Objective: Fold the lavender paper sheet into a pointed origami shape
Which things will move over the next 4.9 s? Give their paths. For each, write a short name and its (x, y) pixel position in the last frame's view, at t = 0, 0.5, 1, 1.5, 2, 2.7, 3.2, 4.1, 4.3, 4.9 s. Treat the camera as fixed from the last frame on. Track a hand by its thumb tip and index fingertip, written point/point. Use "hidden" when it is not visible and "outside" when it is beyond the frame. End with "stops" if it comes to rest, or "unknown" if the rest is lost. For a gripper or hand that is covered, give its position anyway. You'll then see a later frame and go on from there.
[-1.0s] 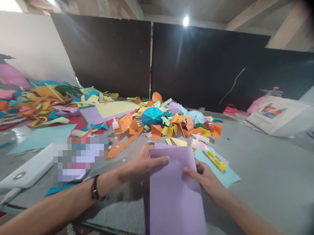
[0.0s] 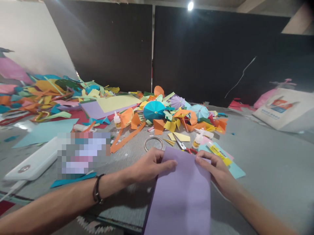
lavender paper sheet: (181, 195) (181, 212) (183, 217) (182, 215) (182, 219) (181, 216) (184, 196) (183, 197) (193, 174) (205, 208)
left hand: (179, 163)/(168, 173) (178, 183)/(173, 189) (180, 189)/(171, 193) (182, 190)/(163, 190) (181, 194)/(170, 196) (180, 191)/(167, 190) (176, 159)/(163, 168) (179, 188)/(182, 180) (174, 156)/(170, 159) (182, 165)/(179, 170)
right hand: (195, 156)/(197, 165) (189, 178)/(180, 178) (188, 186)/(185, 189) (194, 188)/(190, 189) (188, 190)/(187, 194) (189, 187)/(186, 189) (202, 154)/(202, 144) (197, 156)/(196, 162) (211, 145)/(208, 149) (210, 165)/(202, 155)

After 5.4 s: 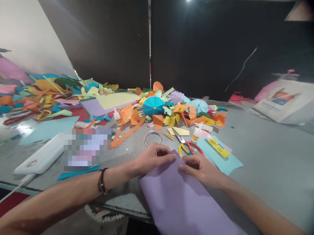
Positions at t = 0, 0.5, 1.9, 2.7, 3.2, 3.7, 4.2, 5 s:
lavender paper sheet: (184, 201) (188, 202) (189, 199) (169, 156) (181, 151) (181, 148) (187, 147) (188, 146)
left hand: (180, 157)/(166, 165) (180, 157)/(171, 166) (179, 156)/(172, 162) (156, 124)/(154, 125) (156, 129)/(151, 131) (157, 128)/(152, 131) (164, 133)/(158, 139) (164, 135)/(160, 139)
right hand: (177, 166)/(192, 173) (178, 165)/(183, 174) (180, 165)/(186, 173) (191, 148)/(189, 155) unknown

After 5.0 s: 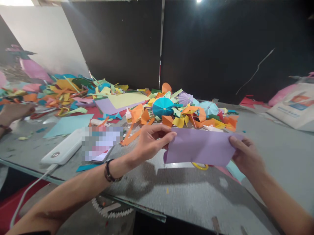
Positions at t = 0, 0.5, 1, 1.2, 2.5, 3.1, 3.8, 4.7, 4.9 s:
lavender paper sheet: (200, 147) (203, 148) (204, 149) (205, 151) (197, 206) (195, 206) (195, 206) (189, 187) (190, 186)
left hand: (178, 135)/(174, 138) (178, 133)/(174, 138) (177, 134)/(171, 141) (177, 133)/(170, 141) (162, 173)/(155, 174) (161, 172)/(154, 174) (162, 173)/(154, 174) (157, 165)/(153, 166) (157, 165)/(154, 166)
right hand: (227, 136)/(227, 139) (230, 135)/(229, 138) (234, 138)/(232, 138) (234, 135)/(233, 138) (219, 178)/(226, 194) (218, 181)/(220, 191) (219, 181)/(219, 190) (207, 163)/(203, 165) (207, 161)/(204, 165)

